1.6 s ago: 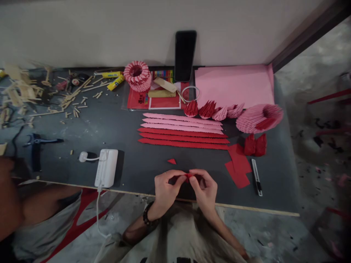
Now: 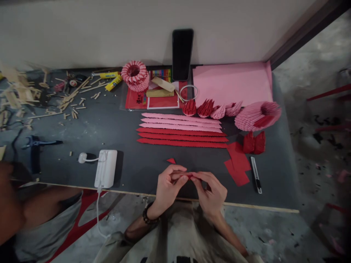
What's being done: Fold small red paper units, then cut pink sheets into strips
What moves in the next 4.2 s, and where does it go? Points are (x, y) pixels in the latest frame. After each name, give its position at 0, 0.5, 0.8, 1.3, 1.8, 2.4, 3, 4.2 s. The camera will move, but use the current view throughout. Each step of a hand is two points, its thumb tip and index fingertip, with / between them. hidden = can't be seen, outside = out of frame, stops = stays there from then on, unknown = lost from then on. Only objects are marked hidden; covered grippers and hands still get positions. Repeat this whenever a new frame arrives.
left hand: (189, 176)/(186, 171) (189, 175)/(190, 175) (188, 172)/(186, 169) (190, 175)/(190, 174) (189, 173)/(190, 176) (191, 181)/(191, 180) (185, 179)/(192, 180) (184, 178)/(187, 179)
right hand: (194, 177)/(192, 175) (195, 172)/(199, 162) (192, 175)/(198, 162) (193, 171)/(197, 162) (193, 172)/(190, 170) (195, 182)/(190, 182) (191, 181)/(190, 175) (194, 178)/(191, 179)

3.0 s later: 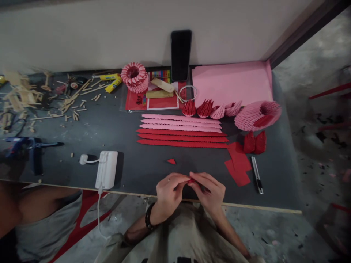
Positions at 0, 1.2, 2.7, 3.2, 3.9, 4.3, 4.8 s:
small red folded paper unit: (190, 180) (188, 180) (188, 180) (184, 173) (181, 171) hidden hidden
red paper triangle stack: (171, 161) hidden (185, 183) (183, 173) (180, 170) (178, 165) (178, 165)
small red paper rectangle: (237, 173) (237, 173) (237, 173) (237, 173) (221, 170) (192, 176) (192, 175)
left hand: (184, 179)/(192, 180) (184, 179)/(187, 180) (184, 181)/(191, 178) (182, 172)/(184, 170) (180, 171)/(183, 166) (181, 176)/(188, 171) (188, 180)/(188, 181)
right hand: (191, 181)/(189, 175) (193, 178)/(191, 180) (189, 183)/(188, 180) (194, 175)/(193, 171) (232, 182)/(230, 175) (205, 182)/(200, 173) (202, 179)/(202, 177)

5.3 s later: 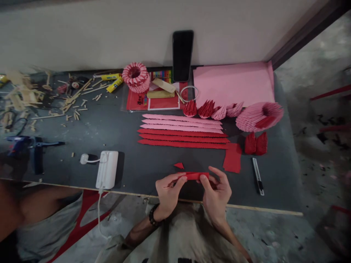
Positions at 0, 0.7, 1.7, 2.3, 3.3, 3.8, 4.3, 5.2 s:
left hand: (185, 176)/(185, 173) (184, 174)/(185, 176) (180, 172)/(185, 174) (190, 177)/(187, 179) (187, 174)/(179, 165) (188, 175)/(185, 183) (194, 183)/(190, 188) (187, 177)/(190, 179)
right hand: (202, 176)/(207, 171) (202, 175)/(210, 168) (194, 175)/(193, 179) (191, 180)/(189, 182) (189, 178)/(187, 181) (197, 182)/(205, 168) (197, 180)/(196, 180) (194, 176)/(195, 171)

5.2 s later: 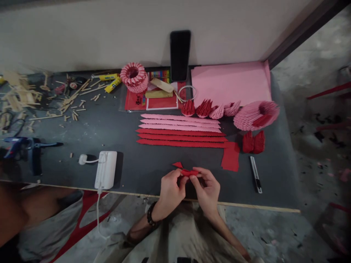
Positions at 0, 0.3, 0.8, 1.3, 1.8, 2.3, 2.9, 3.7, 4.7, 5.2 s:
small red paper rectangle: (189, 172) (187, 177) (187, 182) (185, 173) (184, 176) (182, 175) (182, 175) (184, 174) (183, 177) (185, 177)
left hand: (185, 176)/(188, 178) (188, 179)/(188, 183) (181, 175)/(192, 177) (182, 173)/(180, 176) (181, 174)/(181, 181) (183, 173)/(183, 174) (183, 173)/(184, 175) (189, 178)/(188, 176) (189, 181)/(188, 185) (183, 176)/(188, 175)
right hand: (192, 175)/(194, 170) (192, 177)/(191, 178) (189, 179)/(189, 182) (188, 176)/(189, 179) (188, 176)/(189, 178) (189, 178)/(188, 175) (191, 181)/(185, 181) (191, 176)/(190, 177) unknown

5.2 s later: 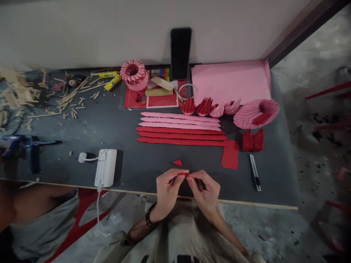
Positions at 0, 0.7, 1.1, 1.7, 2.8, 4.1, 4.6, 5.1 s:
left hand: (183, 173)/(188, 173) (186, 173)/(189, 174) (186, 174)/(188, 175) (188, 176)/(190, 177) (187, 176)/(187, 174) (180, 172)/(180, 173) (182, 174)/(180, 170) (184, 171)/(184, 169)
right hand: (189, 177)/(188, 179) (191, 177)/(188, 176) (191, 180)/(187, 177) (191, 173)/(190, 173) (192, 181)/(186, 179) (186, 178)/(184, 177) (188, 177)/(186, 176) (188, 172)/(189, 168)

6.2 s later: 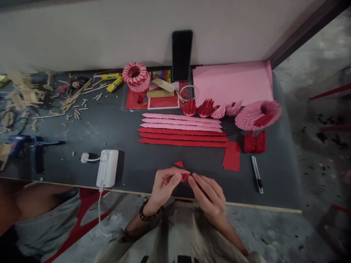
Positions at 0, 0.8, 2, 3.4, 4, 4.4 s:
red paper triangle stack: (179, 164) (179, 164) hidden (185, 178) (185, 178) (178, 163)
small red paper rectangle: (186, 177) (189, 182) (189, 179) (189, 178) (188, 178) (179, 164)
left hand: (184, 174)/(189, 175) (186, 179)/(190, 181) (185, 177)/(189, 178) (181, 177)/(189, 174) (184, 175)/(189, 172) (176, 166)/(178, 156)
right hand: (194, 184)/(186, 183) (189, 182)/(191, 181) (193, 177)/(191, 179) (193, 179)/(192, 176) (190, 178)/(189, 177) (225, 167)/(229, 159)

